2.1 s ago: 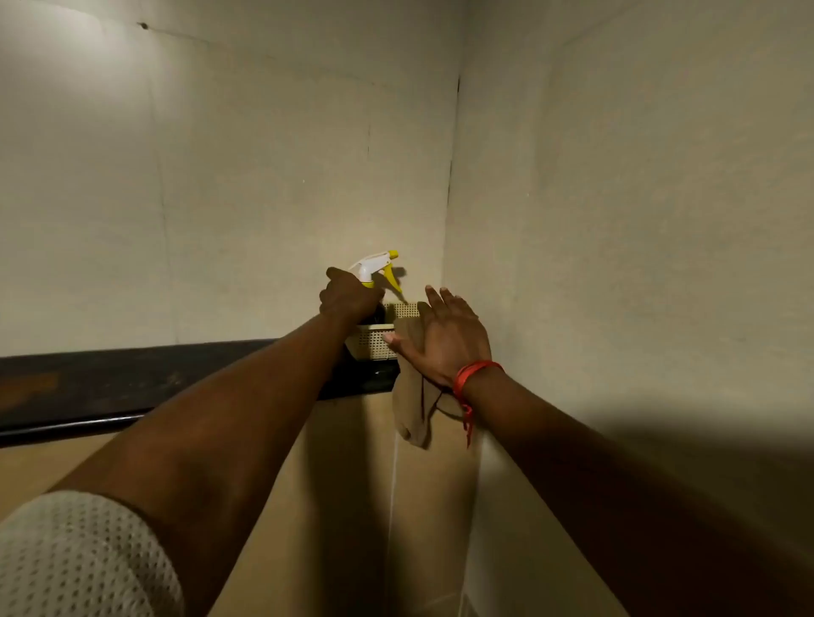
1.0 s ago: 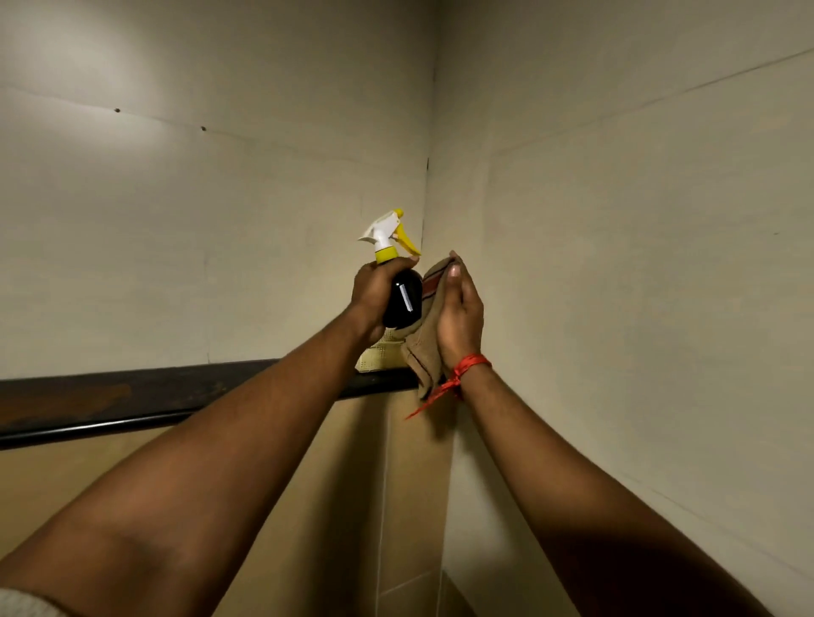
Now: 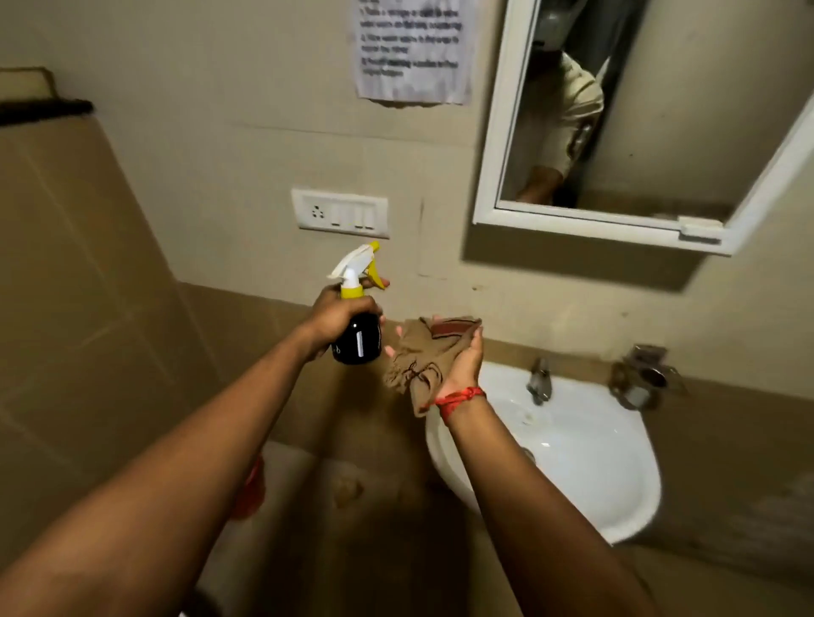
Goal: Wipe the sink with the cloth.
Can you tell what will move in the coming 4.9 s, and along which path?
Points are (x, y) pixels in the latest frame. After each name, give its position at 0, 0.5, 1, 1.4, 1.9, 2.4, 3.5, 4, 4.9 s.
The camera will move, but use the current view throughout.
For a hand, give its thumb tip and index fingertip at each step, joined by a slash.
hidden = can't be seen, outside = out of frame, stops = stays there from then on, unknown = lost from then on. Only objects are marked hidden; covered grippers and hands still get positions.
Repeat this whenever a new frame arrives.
black spray bottle with white and yellow trigger: (356, 312) (464, 415) (444, 433) (423, 412) (403, 407) (396, 418) (387, 433) (385, 449) (380, 455)
brown cloth with red stripe: (430, 356) (568, 388) (548, 369) (502, 377) (438, 386) (484, 377) (442, 386) (446, 466) (431, 425)
left hand: (384, 318)/(393, 298) (487, 402)/(480, 410) (467, 414)/(458, 423) (446, 400)/(442, 399) (420, 402)/(424, 393) (411, 411)/(409, 405) (403, 427)/(402, 417) (399, 441)/(399, 434) (396, 447)/(395, 440)
right hand: (473, 319)/(436, 325) (584, 353)/(566, 375) (537, 355)/(540, 350) (487, 377)/(499, 362) (425, 393)/(419, 389) (467, 380)/(466, 364) (428, 394)/(420, 386) (436, 513)/(429, 505) (418, 411)/(448, 416)

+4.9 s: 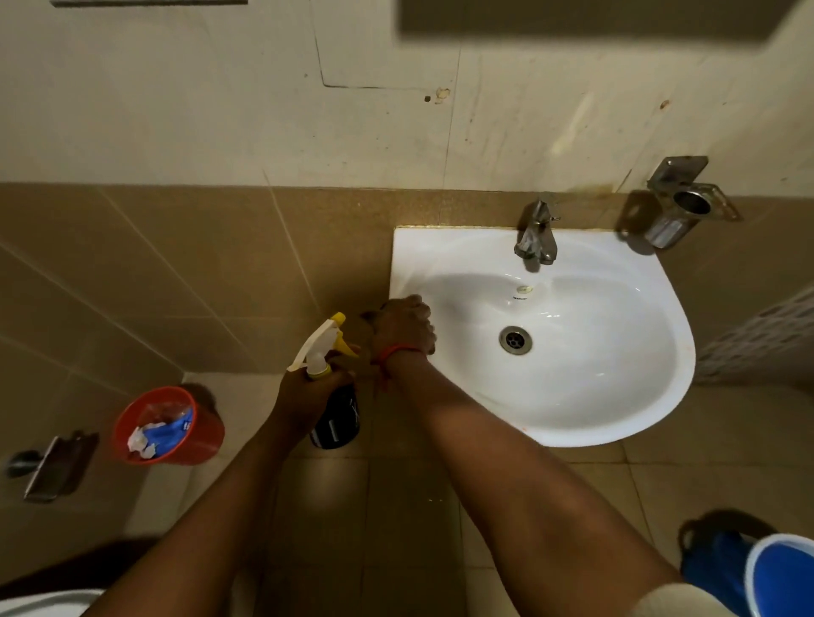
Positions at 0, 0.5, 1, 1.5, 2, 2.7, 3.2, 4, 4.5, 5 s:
black spray bottle with white and yellow trigger: (329, 388) (326, 422) (370, 487) (396, 488) (338, 480) (400, 462) (418, 421) (530, 380) (585, 364) (574, 342)
brown cloth with red stripe: (397, 326) (408, 379) (526, 321) (592, 332) (416, 376) (517, 430) (544, 431) (672, 391) (606, 421) (675, 352)
left hand: (352, 371)/(348, 363) (359, 411)/(359, 391) (404, 489)/(407, 472) (429, 472)/(424, 469) (362, 461)/(361, 463) (431, 442)/(437, 438) (460, 404)/(461, 395) (565, 370)/(565, 374) (639, 360)/(609, 369) (609, 342)/(607, 330)
right hand: (375, 312)/(417, 309) (401, 379)/(431, 353) (508, 320)/(504, 320) (557, 360)/(569, 307) (459, 361)/(470, 337) (542, 443)/(527, 402) (561, 418)/(550, 449) (635, 403)/(633, 410) (598, 394)/(604, 410) (681, 356)/(689, 369)

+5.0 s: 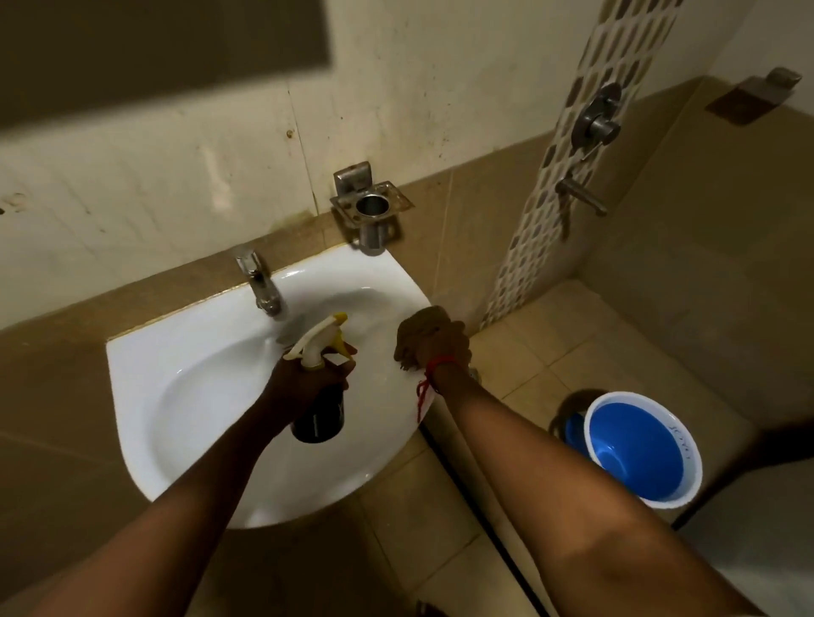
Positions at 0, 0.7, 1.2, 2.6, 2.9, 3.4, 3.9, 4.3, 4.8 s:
black spray bottle with white and yellow trigger: (318, 384) (288, 394) (65, 526) (303, 413) (326, 371) (261, 376) (216, 405) (146, 422) (15, 541)
brown cloth with red stripe: (424, 335) (417, 326) (206, 486) (434, 360) (420, 312) (299, 284) (376, 269) (190, 350) (110, 447)
left hand: (347, 368)/(345, 355) (313, 377)/(313, 362) (120, 477)/(115, 469) (330, 389)/(328, 382) (337, 330)/(336, 352) (270, 343)/(271, 349) (222, 367)/(224, 361) (146, 381)/(152, 381) (31, 481)/(36, 481)
right hand: (426, 338)/(442, 342) (407, 339)/(435, 326) (191, 505)/(226, 478) (416, 378)/(444, 363) (394, 323)/(426, 290) (275, 310)/(269, 286) (351, 278)/(373, 253) (201, 371)/(183, 339) (98, 467)/(94, 459)

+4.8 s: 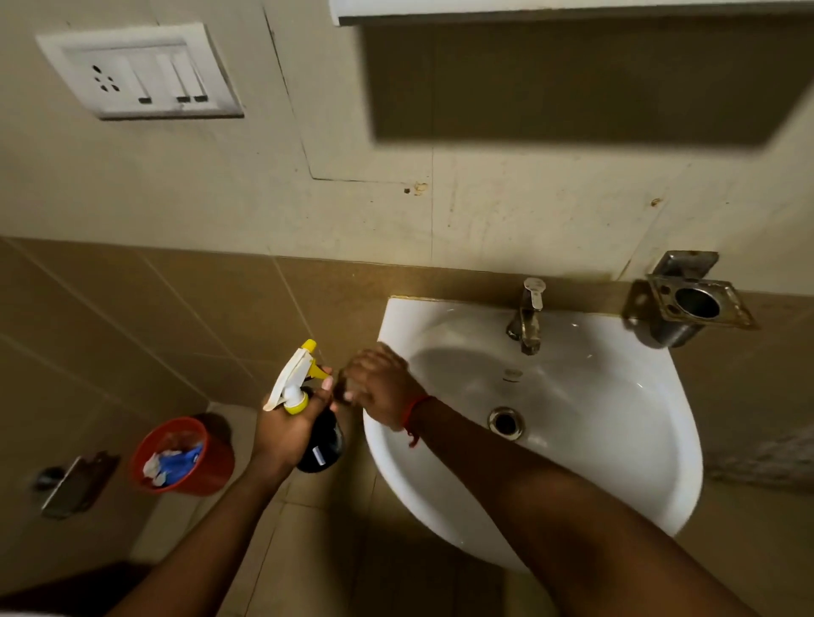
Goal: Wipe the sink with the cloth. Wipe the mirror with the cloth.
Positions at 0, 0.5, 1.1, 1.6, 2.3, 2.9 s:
black spray bottle with white and yellow trigger: (307, 413) (89, 422) outside outside hidden hidden
brown cloth with red stripe: (362, 379) (233, 375) outside outside hidden hidden
left hand: (330, 381)/(331, 381) (137, 364)/(124, 351) outside outside unknown
right hand: (352, 389)/(349, 380) (242, 303)/(197, 327) outside outside unknown

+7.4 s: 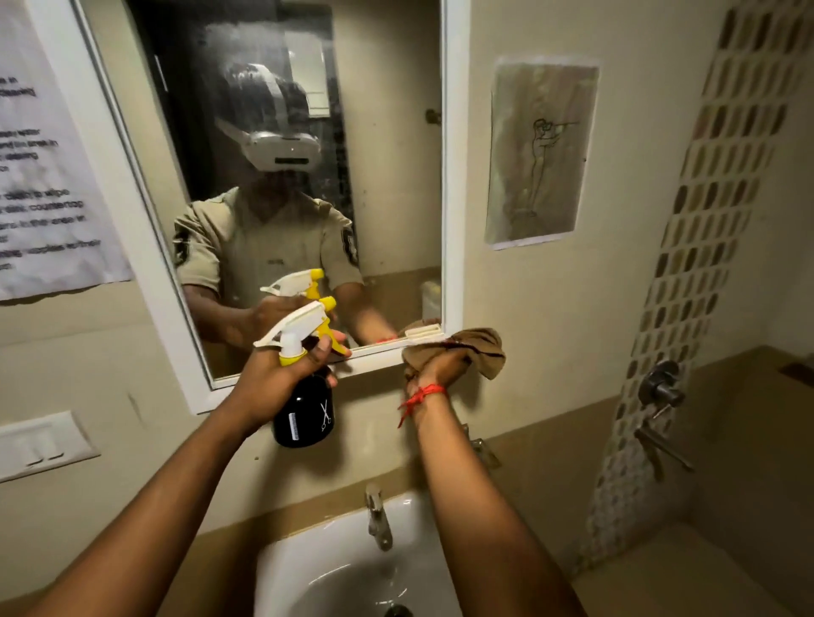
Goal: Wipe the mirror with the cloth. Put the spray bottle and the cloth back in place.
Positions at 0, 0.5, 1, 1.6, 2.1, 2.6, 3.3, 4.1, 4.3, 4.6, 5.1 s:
black spray bottle with white and yellow trigger: hidden (422, 297) (391, 255) (397, 265) (395, 243) (260, 69) hidden hidden hidden hidden hidden
brown cloth with red stripe: (458, 352) (450, 213) (438, 11) (447, 175) (443, 260) outside outside outside outside outside outside

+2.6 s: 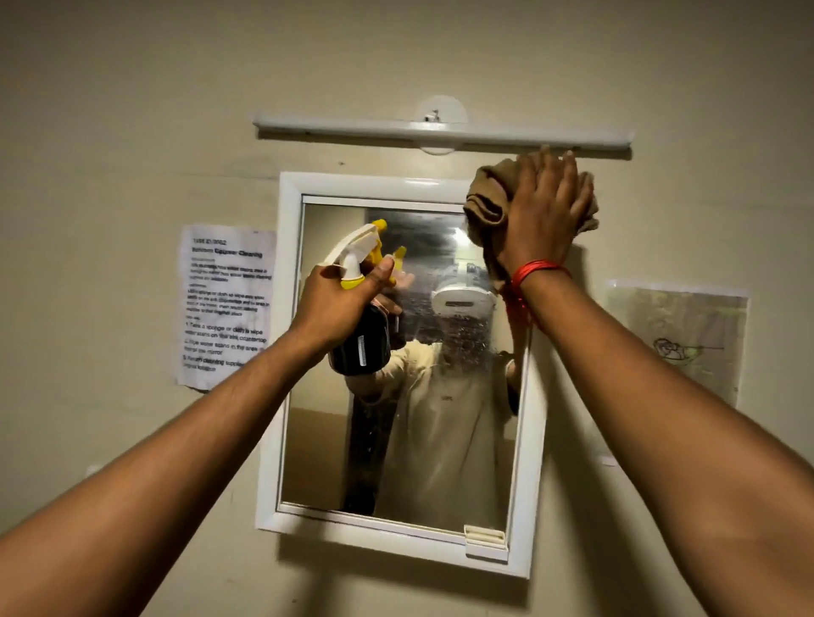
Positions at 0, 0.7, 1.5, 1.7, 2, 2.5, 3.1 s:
black spray bottle with white and yellow trigger: (357, 303) outside outside outside outside outside outside
brown cloth with red stripe: (509, 204) (142, 209) outside outside outside outside outside
left hand: (389, 262)/(388, 257) outside outside outside outside outside outside
right hand: (510, 188)/(530, 163) (130, 202)/(131, 171) outside outside outside outside outside

